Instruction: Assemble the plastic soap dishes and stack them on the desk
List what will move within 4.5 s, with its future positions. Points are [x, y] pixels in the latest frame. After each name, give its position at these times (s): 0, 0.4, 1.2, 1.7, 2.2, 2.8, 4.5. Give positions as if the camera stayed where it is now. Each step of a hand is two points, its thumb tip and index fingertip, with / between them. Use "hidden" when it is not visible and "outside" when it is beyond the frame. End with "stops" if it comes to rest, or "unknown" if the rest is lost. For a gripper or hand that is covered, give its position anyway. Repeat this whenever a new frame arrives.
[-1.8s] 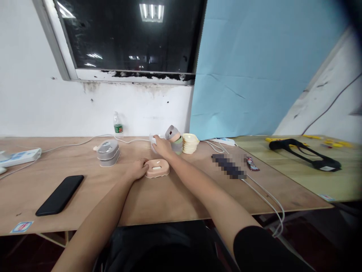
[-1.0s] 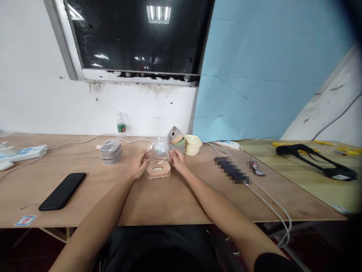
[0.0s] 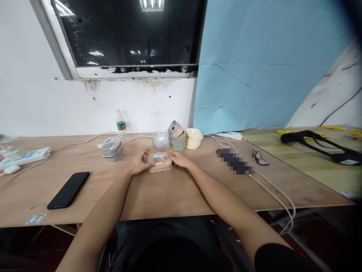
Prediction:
peach soap dish body: [160, 162] [159, 162] [130, 153] [130, 152] [126, 156] stops
clear plastic lid: [159, 158] [159, 158] [130, 149] [130, 149] [126, 152] stops
cream soap dish base: [194, 133] [194, 133] [194, 134] [194, 134] [181, 146] [162, 163] [163, 170]
grey soap dish body: [175, 128] [175, 128] [175, 128] [175, 128] [175, 128] [174, 128] [162, 156]
left hand: [154, 164]/[150, 152] [154, 162]/[152, 154] [134, 152]/[129, 152] [136, 153]/[129, 151] [143, 150]/[142, 144] [160, 170]/[158, 161] [153, 155]/[150, 148]
right hand: [166, 154]/[171, 163] [167, 153]/[169, 161] [195, 139]/[195, 137] [194, 142]/[196, 137] unknown

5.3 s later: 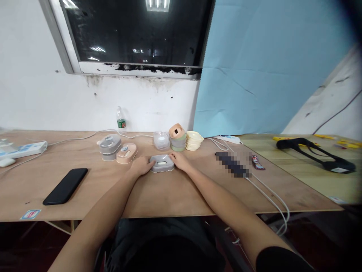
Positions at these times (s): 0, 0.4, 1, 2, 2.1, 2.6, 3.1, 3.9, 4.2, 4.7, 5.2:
grey soap dish body: [162, 162] [162, 163] [162, 165] [163, 164] [163, 164] [162, 164] [160, 161] [127, 144] [129, 144] [125, 148] [125, 148]
clear plastic lid: [162, 139] [162, 139] [160, 134] [163, 159] [163, 160] [162, 160] [161, 157] [128, 140] [129, 140] [125, 143] [125, 143]
left hand: [155, 161]/[153, 162] [154, 161]/[155, 160] [154, 157]/[151, 153] [155, 158]/[152, 155] [155, 157]/[152, 157] [154, 157]/[154, 152] [157, 170]/[157, 153] [135, 149]/[124, 141] [137, 147]/[129, 138] [157, 161]/[156, 157] [154, 155]/[155, 149]
right hand: [170, 155]/[169, 158] [171, 151]/[171, 147] [166, 141]/[168, 140] [173, 151]/[175, 159] [172, 153]/[175, 162] [171, 157]/[174, 164] [171, 154]/[176, 162] [172, 156]/[176, 159] [196, 143]/[198, 140] [197, 145]/[198, 141] [192, 141]/[189, 145]

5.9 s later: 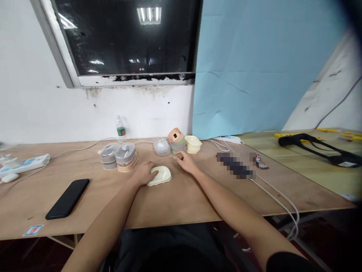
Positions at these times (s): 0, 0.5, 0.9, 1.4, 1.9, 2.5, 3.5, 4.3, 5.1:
peach soap dish body: [175, 135] [174, 136] [171, 130] [161, 158] [160, 171] [161, 172] [161, 172] [162, 170] [153, 153]
clear plastic lid: [162, 145] [162, 145] [162, 145] [162, 145] [162, 145] [162, 145] [161, 155] [162, 166] [154, 149]
left hand: [158, 172]/[158, 167] [159, 171]/[158, 167] [158, 166]/[157, 160] [151, 160]/[149, 151] [154, 168]/[151, 173] [154, 168]/[154, 170] [152, 159]/[151, 160] [152, 163]/[149, 165] [148, 162]/[145, 146]
right hand: [175, 158]/[175, 156] [175, 144]/[176, 136] [173, 140]/[176, 137] [175, 160]/[174, 160] [169, 165]/[176, 172] [169, 158]/[173, 164] [173, 155]/[173, 160] [168, 162]/[176, 170] [172, 156]/[174, 165]

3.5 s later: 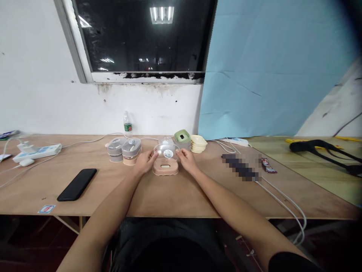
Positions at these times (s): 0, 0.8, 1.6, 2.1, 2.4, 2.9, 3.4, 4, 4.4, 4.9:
peach soap dish body: [165, 167] [166, 165] [159, 147] [113, 141] stops
clear plastic lid: [166, 150] [166, 161] [160, 144] [113, 137] stops
cream soap dish base: [199, 140] [199, 140] [199, 140] [199, 140] [199, 140] [199, 140] [209, 134] [168, 163] stops
left hand: [157, 153]/[156, 155] [156, 158]/[154, 160] [153, 156]/[151, 140] [119, 144]/[101, 138] [122, 142]/[101, 137] [158, 155]/[158, 149] [163, 162]/[164, 158] [163, 162]/[162, 156] [164, 166]/[163, 164] [165, 167]/[163, 164]
right hand: [178, 151]/[178, 156] [173, 158]/[180, 166] [177, 152]/[178, 161] [174, 157]/[179, 163] [175, 156]/[179, 162] [198, 148]/[201, 141] [208, 142]/[211, 143] [174, 160]/[179, 162] [184, 148]/[186, 140] [184, 147]/[186, 144]

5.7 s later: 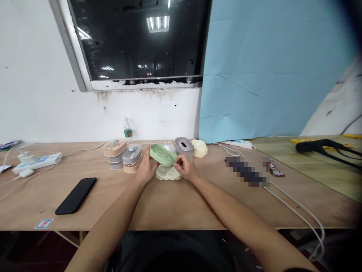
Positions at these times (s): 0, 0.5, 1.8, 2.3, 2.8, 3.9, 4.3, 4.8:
cream soap dish base: [168, 173] [168, 173] [170, 181] [170, 180] [171, 181] [170, 181] [169, 181] [167, 184]
green soap dish body: [163, 156] [167, 161] [169, 173] [170, 172] [170, 172] [170, 174] [169, 173] [168, 176]
clear plastic lid: [169, 147] [169, 147] [169, 150] [170, 148] [164, 154] [167, 152] [169, 157] [167, 170]
left hand: [159, 161]/[150, 146] [158, 160]/[155, 158] [161, 167]/[157, 163] [162, 168]/[159, 164] [163, 169]/[161, 163] [168, 166]/[167, 158] [158, 158]/[156, 152] [160, 166]/[162, 161]
right hand: [174, 163]/[177, 161] [177, 155]/[181, 161] [173, 158]/[171, 154] [174, 156]/[173, 154] [171, 161]/[171, 155] [173, 157]/[173, 154] [179, 153]/[180, 160] [173, 164]/[182, 172]

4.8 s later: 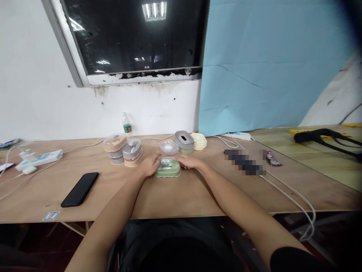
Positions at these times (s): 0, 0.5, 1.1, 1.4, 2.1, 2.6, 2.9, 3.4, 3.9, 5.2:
green soap dish body: [168, 168] [169, 170] [169, 167] [167, 165] [152, 144] [118, 134] [112, 136] [112, 134] [110, 134] [130, 142]
clear plastic lid: [167, 163] [169, 165] [168, 163] [167, 160] [150, 142] [115, 135] [109, 137] [110, 136] [108, 136] [130, 139]
left hand: [160, 159]/[162, 155] [167, 169]/[168, 158] [168, 175]/[167, 156] [166, 175]/[163, 153] [151, 155]/[144, 137] [129, 141]/[104, 134] [124, 141]/[98, 137] [124, 140]/[99, 136] [122, 140]/[96, 136] [137, 145]/[123, 137]
right hand: [173, 157]/[182, 165] [172, 159]/[178, 165] [173, 158]/[180, 161] [173, 158]/[179, 160] [173, 154]/[177, 160] [146, 162]/[150, 147] [130, 159]/[138, 137] [130, 155]/[134, 140] [130, 154]/[133, 140] [137, 156]/[139, 142]

